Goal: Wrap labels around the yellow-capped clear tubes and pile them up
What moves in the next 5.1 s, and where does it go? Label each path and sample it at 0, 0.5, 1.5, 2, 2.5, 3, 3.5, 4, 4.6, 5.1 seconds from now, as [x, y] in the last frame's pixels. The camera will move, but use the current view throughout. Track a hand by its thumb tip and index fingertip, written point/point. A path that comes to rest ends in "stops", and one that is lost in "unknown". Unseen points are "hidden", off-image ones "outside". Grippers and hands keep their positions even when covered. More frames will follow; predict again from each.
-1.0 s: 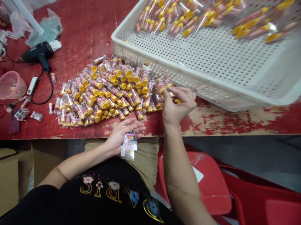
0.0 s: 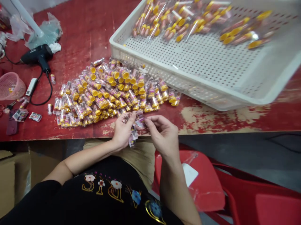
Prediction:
bunch of printed label sleeves: [133, 133] [145, 112] [128, 107] [115, 127] [115, 128] [119, 124] [120, 131] [122, 136] stops
yellow-capped clear tube: hidden hidden hidden [155, 115] [156, 124] [156, 135] [168, 132] [159, 130] [157, 131] [154, 134]
single printed label sleeve: [140, 123] [154, 95] [142, 108] [129, 119] [130, 122] [133, 124] [134, 123] [134, 123] [138, 122] [137, 123]
left hand: [140, 111]/[138, 115] [157, 87]/[147, 90] [138, 99]/[140, 96] [123, 113]/[120, 111] [124, 117]/[122, 115] [132, 121]/[131, 118] [128, 115]/[127, 114] [128, 115]/[127, 115] [131, 116]/[130, 115] [131, 115]/[129, 119]
right hand: [144, 119]/[144, 121] [168, 85]/[163, 89] unknown

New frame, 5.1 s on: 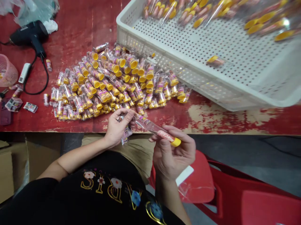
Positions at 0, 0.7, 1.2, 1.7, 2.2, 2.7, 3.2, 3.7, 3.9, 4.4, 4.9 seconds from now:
bunch of printed label sleeves: [126, 133] [129, 137] [133, 136] [133, 135] [130, 135] [130, 127] [130, 133] [130, 138] [129, 135] [131, 139] [131, 139]
yellow-capped clear tube: [161, 133] [151, 131] [155, 127] [153, 124] [182, 80] hidden hidden hidden hidden hidden hidden
yellow-capped clear tube: [216, 61] [216, 61] [216, 61] [216, 61] [216, 61] [232, 41] [187, 116] [155, 124] [166, 119] [162, 131] [159, 133]
single printed label sleeve: [142, 121] [147, 115] [154, 124] [153, 122] [182, 78] hidden hidden hidden hidden hidden hidden
left hand: [137, 112]/[132, 115] [149, 121]/[142, 111] [165, 135]/[153, 115] [160, 131]/[149, 112] [141, 112]/[137, 112] [142, 100]/[137, 105] [142, 110]/[137, 114] [144, 114]/[138, 120] [139, 109]/[135, 115] [142, 111]/[138, 115] [139, 113]/[140, 116]
right hand: [161, 139]/[170, 134] [153, 145]/[160, 131] [155, 136]/[164, 131] [155, 132]/[159, 130] [182, 89]/[182, 86] [214, 41]/[219, 43] [186, 115]/[186, 119] [139, 118]/[142, 120] [164, 121]/[154, 116] [156, 133]/[171, 126] [154, 136]/[169, 130]

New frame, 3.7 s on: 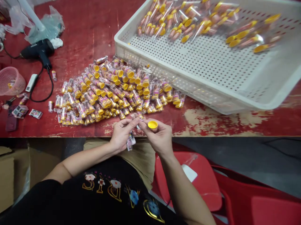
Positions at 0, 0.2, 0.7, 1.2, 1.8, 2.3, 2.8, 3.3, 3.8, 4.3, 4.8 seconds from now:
yellow-capped clear tube: [152, 126] [161, 121] [158, 131] [155, 134] [157, 134] [152, 145] [160, 143] [155, 138] [162, 137] [157, 139] [152, 139]
single printed label sleeve: [138, 119] [138, 119] [139, 120] [139, 120] [139, 124] [140, 125] [141, 125] [135, 124] [142, 128] [142, 128] [143, 124]
left hand: [142, 118]/[138, 124] [137, 113]/[134, 119] [140, 115]/[137, 120] [138, 117]/[139, 120] [139, 118]/[137, 124] [137, 119]/[136, 120] [137, 119]/[136, 122] [135, 116]/[132, 124] [139, 120]/[134, 127] [145, 126]/[138, 125] [152, 128]/[147, 122]
right hand: [138, 122]/[141, 124] [160, 124]/[152, 120] [154, 136]/[167, 128] [152, 139]/[165, 132] [155, 138]/[165, 132] [151, 143]/[148, 134] [157, 138]/[155, 133] [154, 131]/[150, 133] [167, 136]/[167, 133] [159, 147]/[163, 137] [156, 150]/[157, 138]

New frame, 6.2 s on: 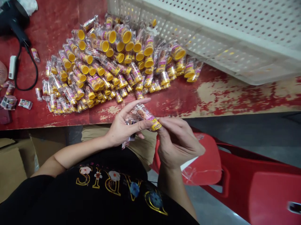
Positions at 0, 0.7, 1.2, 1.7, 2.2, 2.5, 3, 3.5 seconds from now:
bunch of printed label sleeves: [129, 133] [131, 133] [130, 133] [130, 131] [118, 139] [113, 141] [114, 128] [137, 119]
yellow-capped clear tube: [148, 117] [151, 119] [150, 118] [149, 116] [158, 50] hidden hidden hidden
yellow-capped clear tube: hidden hidden hidden hidden hidden hidden outside [170, 110]
single printed label sleeve: [146, 115] [149, 117] [148, 116] [147, 114] [157, 47] hidden hidden hidden
left hand: [157, 123]/[153, 101] [162, 127]/[154, 97] [159, 126]/[150, 94] [159, 124]/[147, 93] [131, 119]/[133, 116] [131, 135]/[137, 129] [127, 109]/[128, 102] [152, 91]/[156, 93]
right hand: [154, 125]/[161, 120] [156, 126]/[163, 125] [155, 125]/[161, 126] [152, 125]/[158, 125] [161, 55]/[161, 51] outside outside [142, 108]/[153, 101]

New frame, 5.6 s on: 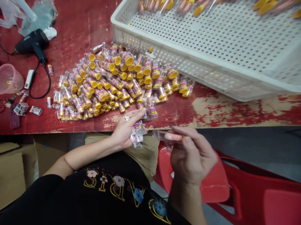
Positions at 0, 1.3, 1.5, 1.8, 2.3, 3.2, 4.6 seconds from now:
bunch of printed label sleeves: [137, 133] [138, 136] [140, 136] [144, 140] [144, 140] [126, 140] [117, 110]
yellow-capped clear tube: [169, 136] [163, 126] [162, 127] [166, 128] [166, 128] [159, 65] hidden
single printed label sleeve: [150, 109] [149, 112] [159, 120] [165, 126] [165, 126] [158, 63] hidden
left hand: [148, 110]/[144, 113] [156, 114]/[149, 117] [162, 122]/[155, 121] [171, 132]/[161, 127] [171, 133]/[163, 128] [135, 119]/[136, 120] [119, 87]/[120, 98]
right hand: [177, 135]/[170, 127] [175, 139]/[178, 128] [164, 140]/[173, 128] [168, 136]/[175, 132] [166, 135]/[174, 133] [167, 68]/[165, 65] [132, 77]/[137, 74]

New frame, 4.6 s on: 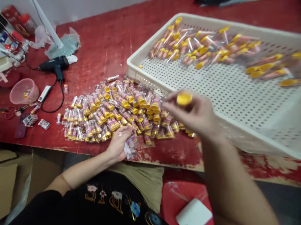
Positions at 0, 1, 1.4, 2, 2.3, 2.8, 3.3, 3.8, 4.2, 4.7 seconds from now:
bunch of printed label sleeves: [130, 146] [139, 175] [135, 171] [130, 153] [130, 153] [139, 156] [144, 154] [164, 180] [160, 183] [174, 184]
yellow-capped clear tube: [181, 100] [176, 167] [201, 179] [177, 170] [208, 184] [211, 188] [200, 187] [208, 190] [200, 187] [199, 188]
single printed label sleeve: hidden [151, 154] [149, 154] [155, 155] [157, 158] [167, 166] [171, 168] [191, 159] [190, 168] [196, 184]
left hand: [136, 127]/[132, 132] [154, 153]/[144, 149] [148, 150]/[139, 147] [146, 149]/[140, 150] [149, 152]/[141, 153] [162, 158]/[149, 158] [170, 156]/[154, 159] [206, 180]/[176, 150] [210, 199]/[188, 170] outside/[206, 174]
right hand: [148, 119]/[152, 115] [157, 151]/[156, 149] [220, 193]/[203, 167] [188, 167]/[174, 157] [237, 198]/[225, 174] [235, 206]/[237, 188] [204, 193]/[208, 183] [203, 201]/[222, 192] [197, 206]/[212, 189] [199, 195]/[218, 205]

